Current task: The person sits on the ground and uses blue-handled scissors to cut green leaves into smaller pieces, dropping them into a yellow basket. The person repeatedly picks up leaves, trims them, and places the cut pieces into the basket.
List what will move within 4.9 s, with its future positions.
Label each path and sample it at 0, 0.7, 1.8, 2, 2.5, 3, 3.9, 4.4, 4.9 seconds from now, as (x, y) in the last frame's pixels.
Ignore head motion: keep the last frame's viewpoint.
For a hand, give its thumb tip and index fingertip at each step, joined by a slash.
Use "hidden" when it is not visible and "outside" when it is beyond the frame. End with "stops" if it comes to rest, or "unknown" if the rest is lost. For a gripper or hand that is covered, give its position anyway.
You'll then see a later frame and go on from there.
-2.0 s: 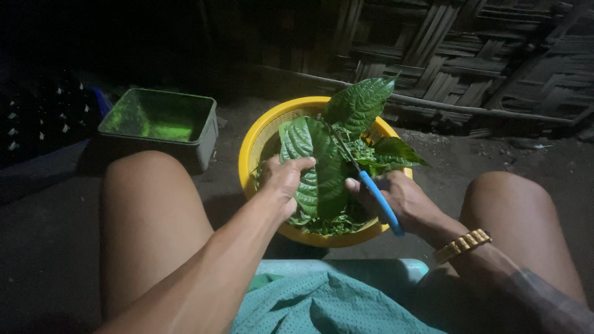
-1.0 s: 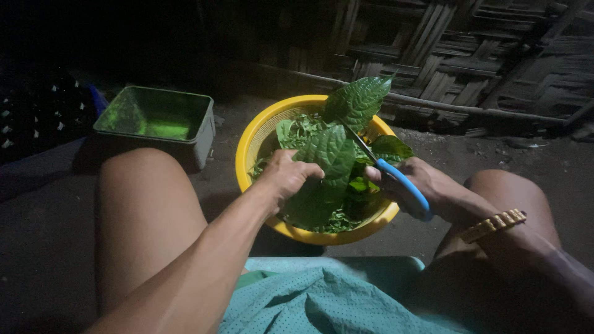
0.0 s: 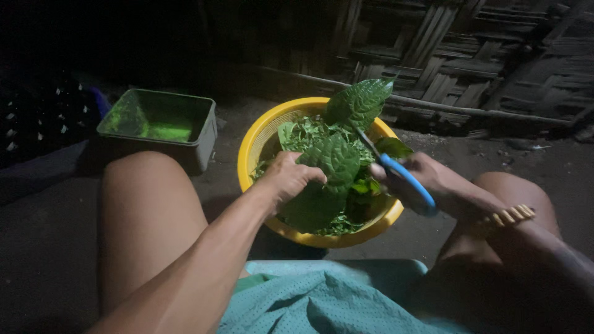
blue-handled scissors: (386, 161) (384, 134) (367, 181) (369, 178) (375, 178) (379, 175) (385, 172) stops
large green leaf: (325, 178) (326, 149) (301, 151) (301, 149) (306, 154) (317, 157) (330, 170) (333, 177) (335, 178)
left hand: (322, 178)/(308, 159) (318, 142)/(324, 163) (301, 153)/(296, 156) (301, 154)/(297, 157) (309, 155)/(305, 155) (320, 161)/(298, 165) (330, 176)/(319, 174) (331, 185)/(316, 189) (335, 176)/(309, 175)
right hand: (375, 168)/(390, 192) (357, 148)/(352, 153) (357, 179)/(366, 215) (358, 180)/(371, 215) (363, 182)/(376, 214) (369, 176)/(377, 206) (377, 182)/(387, 191) (379, 182)/(387, 188) (380, 175)/(396, 201)

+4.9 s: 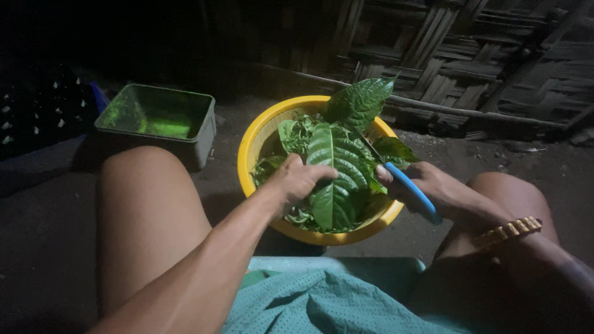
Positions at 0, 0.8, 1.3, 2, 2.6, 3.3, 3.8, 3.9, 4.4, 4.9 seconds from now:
blue-handled scissors: (389, 167) (389, 171) (391, 131) (371, 158) (372, 182) (370, 180) (370, 182) (369, 184) (372, 182) (373, 179)
large green leaf: (337, 176) (327, 186) (336, 180) (304, 151) (304, 148) (301, 152) (300, 153) (305, 154) (316, 158) (323, 162)
left hand: (337, 174)/(310, 173) (329, 176)/(327, 179) (332, 167)/(325, 172) (308, 155)/(307, 159) (304, 154)/(303, 155) (305, 157)/(303, 158) (311, 163)/(303, 164) (316, 165)/(305, 168) (324, 169)/(302, 166) (329, 172)/(312, 170)
right hand: (382, 173)/(397, 199) (384, 177)/(395, 199) (372, 148)/(373, 157) (358, 156)/(355, 186) (356, 188)/(366, 211) (355, 188)/(369, 202) (358, 190)/(371, 211) (355, 193)/(369, 211) (362, 189)/(373, 200) (366, 183)/(378, 201)

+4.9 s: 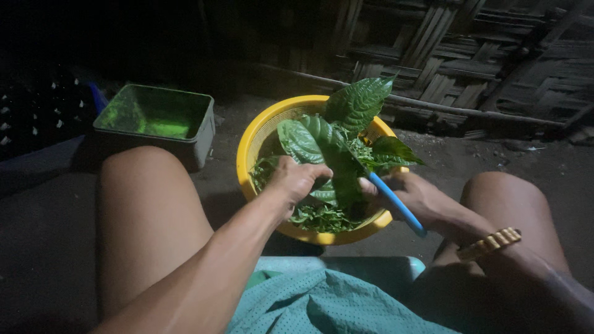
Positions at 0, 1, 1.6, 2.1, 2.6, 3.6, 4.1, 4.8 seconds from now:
blue-handled scissors: (373, 177) (383, 169) (387, 136) (369, 138) (374, 179) (378, 179) (382, 176) (378, 178)
large green leaf: (323, 161) (338, 180) (337, 188) (308, 147) (309, 151) (311, 156) (322, 163) (332, 177)
left hand: (329, 171)/(312, 169) (334, 195)/(325, 200) (344, 172)/(341, 170) (309, 146)/(304, 160) (304, 153)/(305, 157) (317, 157)/(311, 158) (328, 165)/(320, 168) (341, 183)/(331, 186)
right hand: (366, 182)/(378, 200) (375, 177)/(394, 200) (367, 154)/(359, 158) (336, 150)/(341, 158) (368, 182)/(375, 216) (371, 184)/(384, 210) (375, 180)/(383, 202) (372, 185)/(385, 188)

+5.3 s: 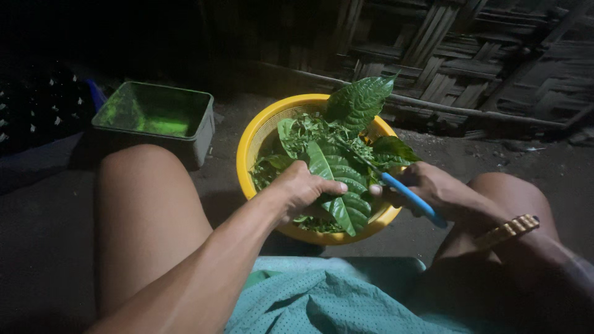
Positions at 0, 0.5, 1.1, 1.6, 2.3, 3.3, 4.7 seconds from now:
blue-handled scissors: (385, 177) (389, 179) (391, 178) (382, 173) (392, 179) (417, 133) (366, 182)
large green leaf: (339, 186) (339, 188) (338, 184) (330, 187) (328, 189) (337, 156) (297, 158)
left hand: (345, 190)/(342, 186) (344, 194)/(341, 188) (338, 167)/(340, 177) (334, 175)/(337, 176) (334, 174)/(336, 176) (291, 132)/(323, 165) (312, 156)/(309, 157)
right hand: (382, 189)/(392, 189) (385, 193)/(399, 197) (382, 190)/(389, 207) (370, 178)/(378, 203) (383, 188)/(392, 213) (389, 142)/(380, 147) (354, 187)/(369, 217)

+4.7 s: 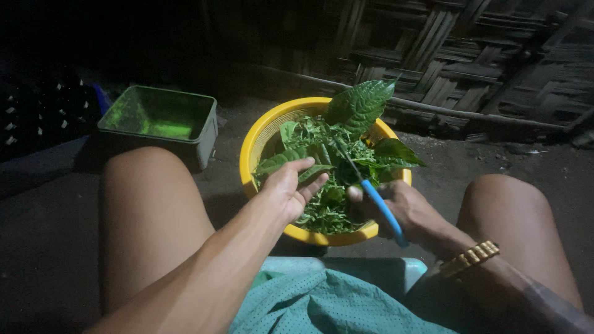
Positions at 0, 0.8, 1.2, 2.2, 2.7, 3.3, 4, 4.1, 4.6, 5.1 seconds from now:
blue-handled scissors: (366, 185) (371, 191) (375, 189) (373, 184) (372, 181) (380, 180) (385, 180) (384, 178) (380, 180) (377, 182)
large green leaf: (297, 161) (304, 161) (310, 161) (325, 167) (326, 171) (325, 171) (325, 175) (328, 181) stops
left hand: (312, 159)/(309, 160) (326, 168)/(316, 166) (331, 173)/(321, 172) (341, 173)/(319, 169) (338, 166)/(309, 169) (341, 168)/(314, 175) (331, 168)/(327, 174) (333, 175)/(330, 181) stops
right hand: (353, 190)/(368, 220) (364, 197)/(381, 224) (369, 194)/(380, 220) (365, 189)/(377, 220) (364, 184)/(373, 215) (371, 182)/(381, 213) (379, 181)/(381, 211) (376, 178)/(384, 213) (373, 182)/(387, 213) (372, 187)/(382, 211)

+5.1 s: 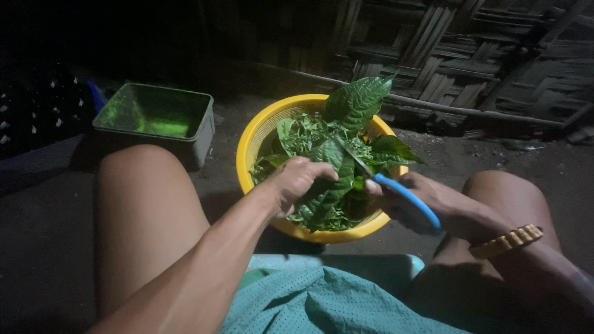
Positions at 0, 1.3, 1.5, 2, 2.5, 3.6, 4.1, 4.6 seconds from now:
blue-handled scissors: (379, 178) (391, 131) (374, 146) (371, 179) (371, 180) (386, 178) stops
large green leaf: (327, 181) (328, 148) (312, 152) (311, 151) (312, 150) (323, 159) (329, 171) (333, 176)
left hand: (336, 173)/(334, 178) (326, 148)/(325, 151) (314, 153)/(310, 157) (309, 152)/(309, 155) (312, 151)/(310, 154) (329, 159)/(313, 160) (337, 171)/(326, 171) (341, 177)/(329, 178)
right hand: (373, 183)/(383, 207) (356, 141)/(354, 149) (348, 163)/(356, 176) (363, 176)/(372, 214) (361, 184)/(378, 218) (371, 184)/(391, 215) (371, 185)/(388, 210) (373, 186)/(382, 197)

